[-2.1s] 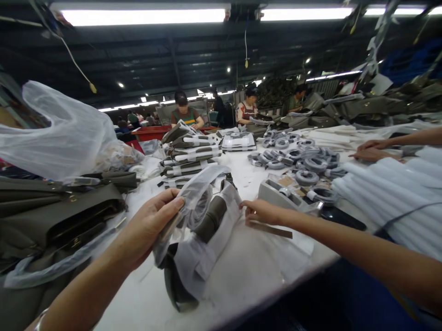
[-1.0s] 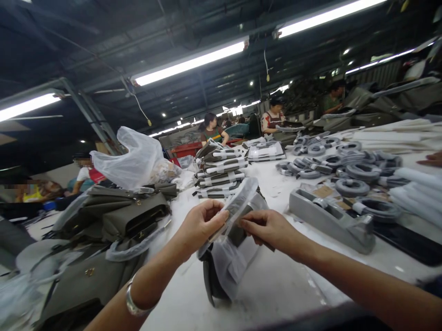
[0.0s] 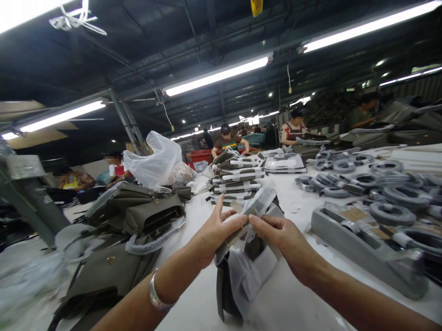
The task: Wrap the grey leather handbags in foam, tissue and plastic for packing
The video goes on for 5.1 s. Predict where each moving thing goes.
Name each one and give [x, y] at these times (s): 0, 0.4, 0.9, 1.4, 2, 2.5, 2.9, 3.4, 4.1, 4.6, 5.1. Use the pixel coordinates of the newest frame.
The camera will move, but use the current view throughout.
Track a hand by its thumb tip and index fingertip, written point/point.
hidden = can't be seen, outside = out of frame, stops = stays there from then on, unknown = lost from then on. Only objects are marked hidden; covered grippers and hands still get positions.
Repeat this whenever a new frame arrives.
grey handbag wrapped in tissue: [247, 256] [248, 257] [249, 255] [252, 255] [258, 250] [263, 245] [249, 256] [249, 251] [249, 250] [255, 251] [253, 251]
brown and white paper strip: [247, 230] [254, 228] [253, 226] [254, 220] [251, 224] [252, 218] [256, 221] [244, 219] [247, 220] [250, 223] [249, 228]
left hand: [248, 212]/[224, 196] [251, 218]/[247, 217] [254, 220]/[246, 217] [251, 224]/[250, 224] [238, 228]/[243, 218] [245, 237]/[249, 215] [257, 226]/[248, 211] [247, 221]/[239, 211] [248, 223]/[240, 213] [251, 228]/[249, 220] [248, 236]/[247, 225]
right hand: [251, 217]/[245, 227] [268, 213]/[255, 228] [254, 228]/[248, 224] [258, 222]/[263, 239] [246, 224]/[252, 235] [252, 224]/[254, 234] [256, 226]/[246, 222] [376, 231]/[384, 242] [424, 258]/[432, 278] [337, 257]/[332, 258] [254, 233]/[257, 247]

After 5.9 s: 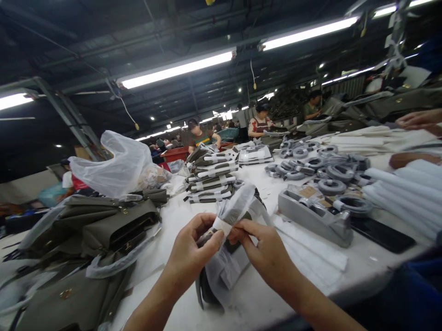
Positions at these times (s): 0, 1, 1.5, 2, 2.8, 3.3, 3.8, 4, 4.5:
brown and white paper strip: [222, 226] [221, 228] [226, 222] [231, 216] [231, 216] [231, 216] [231, 216] [230, 218] [229, 210]
brown hang tag in plastic sleeve: hidden hidden [293, 188] [291, 171] [287, 176] [285, 203] [269, 299] [237, 289] [232, 275]
right hand: [237, 231]/[230, 240] [284, 195]/[277, 196] [296, 193]/[296, 191] [291, 158]/[291, 163] [282, 156]/[280, 165] [273, 188]/[267, 181] [234, 261]/[236, 293] [217, 248]/[209, 254] [208, 239]/[205, 236]

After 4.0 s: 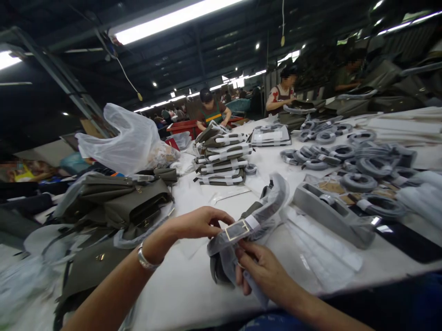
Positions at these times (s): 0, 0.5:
brown and white paper strip: [252, 222] [251, 213]
brown hang tag in plastic sleeve: [256, 289] [251, 276]
left hand: [224, 237]/[236, 230] [236, 227]/[234, 228]
right hand: [235, 248]/[225, 248] [227, 240]/[221, 230]

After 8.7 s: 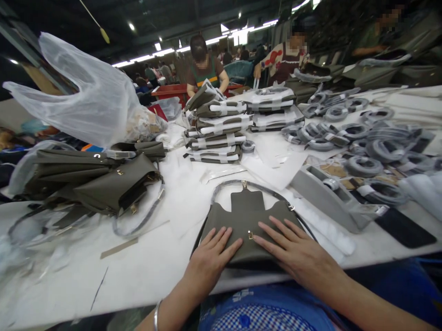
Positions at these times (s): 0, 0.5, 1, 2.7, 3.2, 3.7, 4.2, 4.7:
white tissue sheet: hidden hidden hidden [218, 259] [263, 195] [245, 225] [245, 228] [249, 226]
left hand: [226, 254]/[241, 240] [225, 260]/[243, 243] [238, 272]/[249, 244] unknown
right hand: [279, 252]/[255, 239] [293, 251]/[259, 239] [268, 269]/[250, 237] [256, 239]/[238, 233] [268, 226]/[254, 217] [262, 250]/[237, 226] [244, 256]/[235, 225] [254, 239]/[245, 218]

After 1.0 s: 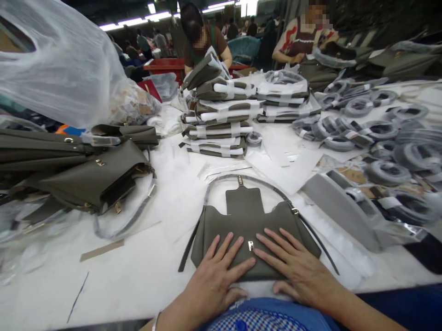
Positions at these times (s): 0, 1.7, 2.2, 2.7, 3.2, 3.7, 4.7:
white tissue sheet: hidden [221, 293] [289, 217] [250, 236] [252, 240] [257, 240] [255, 238]
right hand: [274, 288]/[257, 252] [274, 273]/[250, 262] [292, 259]/[274, 246] [269, 266]/[241, 237] [248, 274]/[240, 237] [264, 260]/[253, 231] [269, 252]/[251, 250]

